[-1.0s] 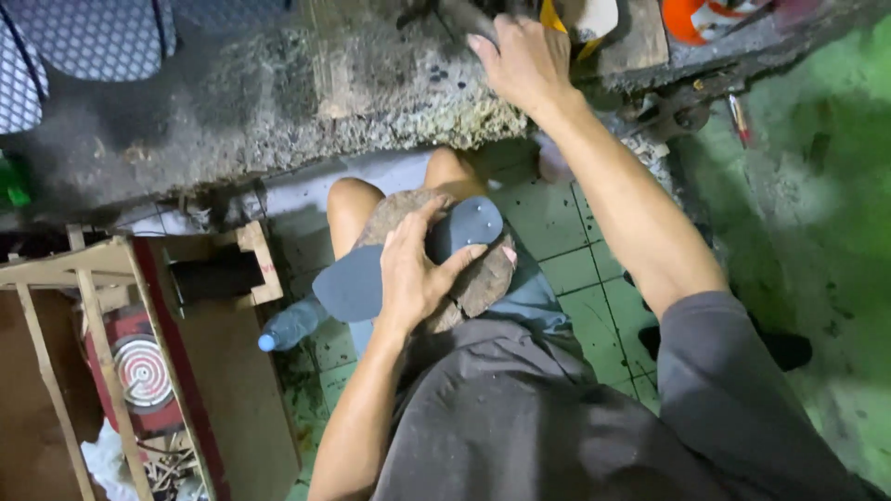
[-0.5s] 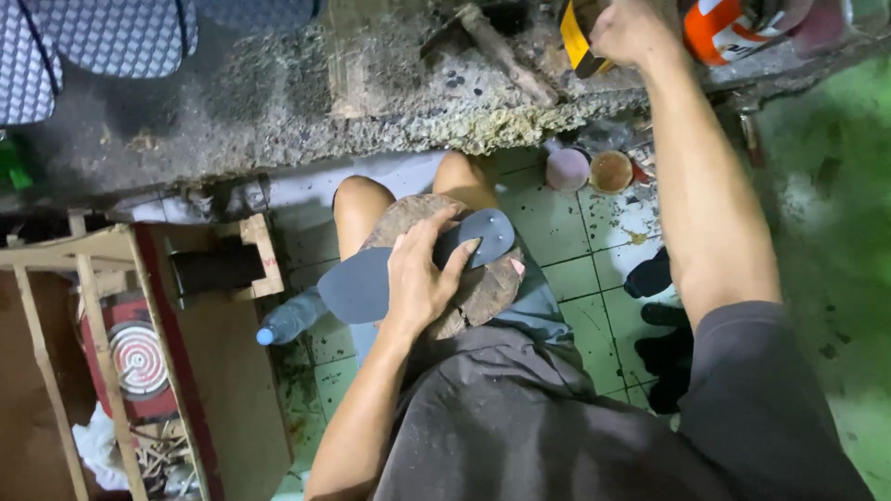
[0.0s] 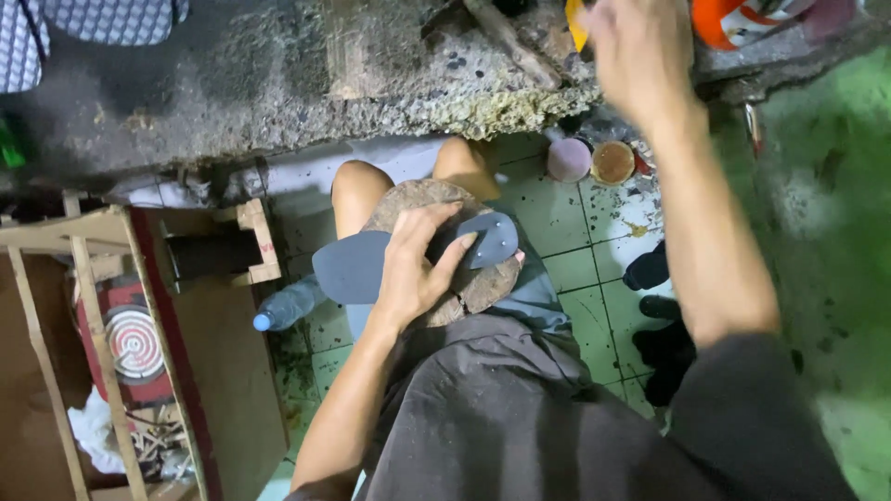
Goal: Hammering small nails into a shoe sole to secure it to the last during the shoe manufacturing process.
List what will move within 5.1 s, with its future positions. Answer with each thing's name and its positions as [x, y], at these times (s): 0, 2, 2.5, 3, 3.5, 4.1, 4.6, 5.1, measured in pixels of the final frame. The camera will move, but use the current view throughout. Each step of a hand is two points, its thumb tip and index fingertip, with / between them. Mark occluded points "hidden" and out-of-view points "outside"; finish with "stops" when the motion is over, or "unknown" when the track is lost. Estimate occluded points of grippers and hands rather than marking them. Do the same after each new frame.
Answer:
dark gray shoe sole: [412, 256] [408, 261] [408, 253] [412, 257] [415, 251] [417, 265] [433, 251] [682, 256]
wooden-handled hammer: [504, 33] [504, 33] [521, 186] [650, 365] [519, 257] [532, 39] stops
left hand: [470, 239]/[459, 209] [476, 276]/[446, 216] [472, 271]/[440, 207] [472, 270]/[438, 197] [472, 271]/[442, 201] [474, 275]/[451, 219] [477, 283]/[462, 213] [661, 307]/[714, 271]

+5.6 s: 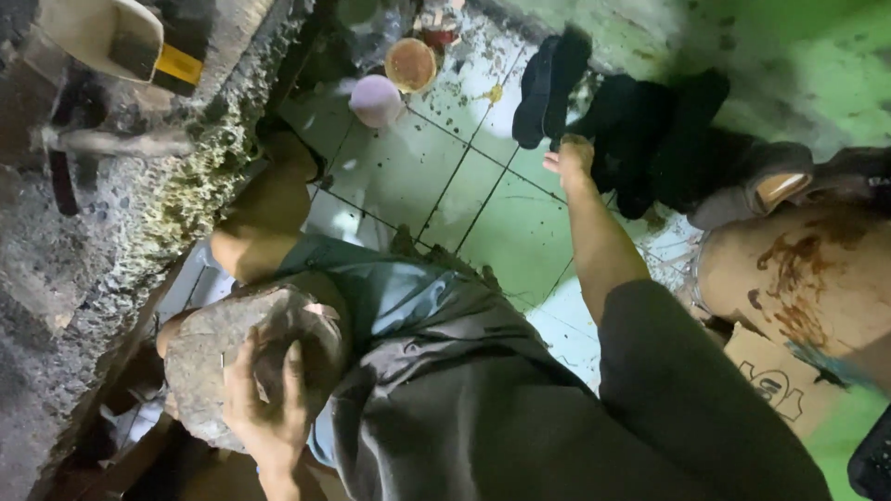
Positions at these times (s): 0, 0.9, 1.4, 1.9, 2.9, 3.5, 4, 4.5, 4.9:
dark gray shoe sole: [564, 84] [464, 159] stops
dark gray shoe sole: hidden hidden outside outside outside [225, 475] [206, 466] [192, 453] [188, 454]
small metal nail: [223, 360] [223, 360] [223, 366] [255, 358] hidden [282, 299] [266, 321] [253, 348] [264, 343]
left hand: [294, 358]/[253, 341] [163, 433]/[119, 439] outside unknown
right hand: [557, 146]/[562, 141] [317, 270]/[310, 258] [211, 378]/[206, 375] [249, 378]/[237, 371] [260, 389]/[241, 391] [272, 311]/[281, 308] [260, 325]/[265, 321] [248, 351]/[246, 348] [262, 344]/[260, 343]

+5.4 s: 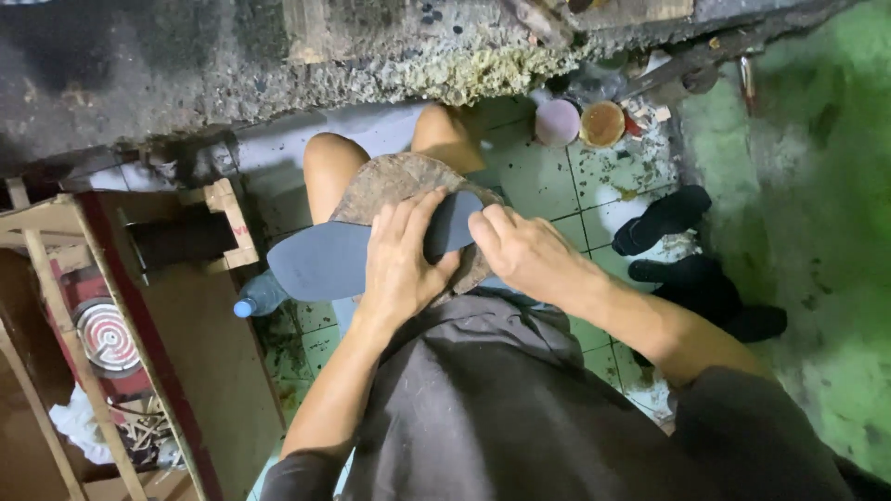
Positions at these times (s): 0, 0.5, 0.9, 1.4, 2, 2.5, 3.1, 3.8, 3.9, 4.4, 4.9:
wooden-handled hammer: [536, 19] [599, 192] [643, 314] [523, 252] [495, 67] outside stops
small metal nail: hidden hidden hidden hidden hidden hidden hidden hidden hidden [454, 264] [465, 198]
left hand: [454, 250]/[443, 187] [449, 246]/[431, 182] [447, 242]/[440, 190] [453, 240]/[445, 190] [462, 244]/[439, 183] [443, 199]/[438, 182] [443, 210]/[441, 188] [445, 212]/[438, 183] [433, 211]/[425, 188] [440, 261]/[449, 265] [446, 248]/[421, 186]

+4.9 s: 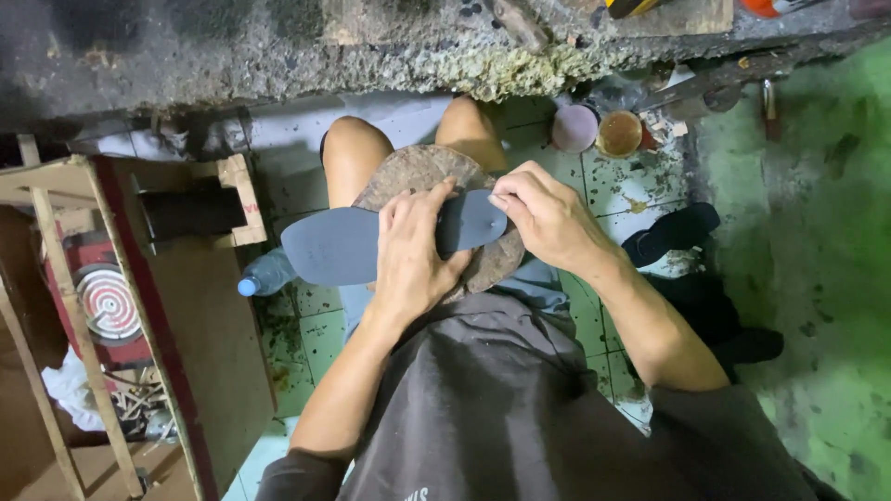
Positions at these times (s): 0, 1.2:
wooden-handled hammer: [518, 22] outside
right hand: [500, 195]/[496, 196] [471, 12]/outside

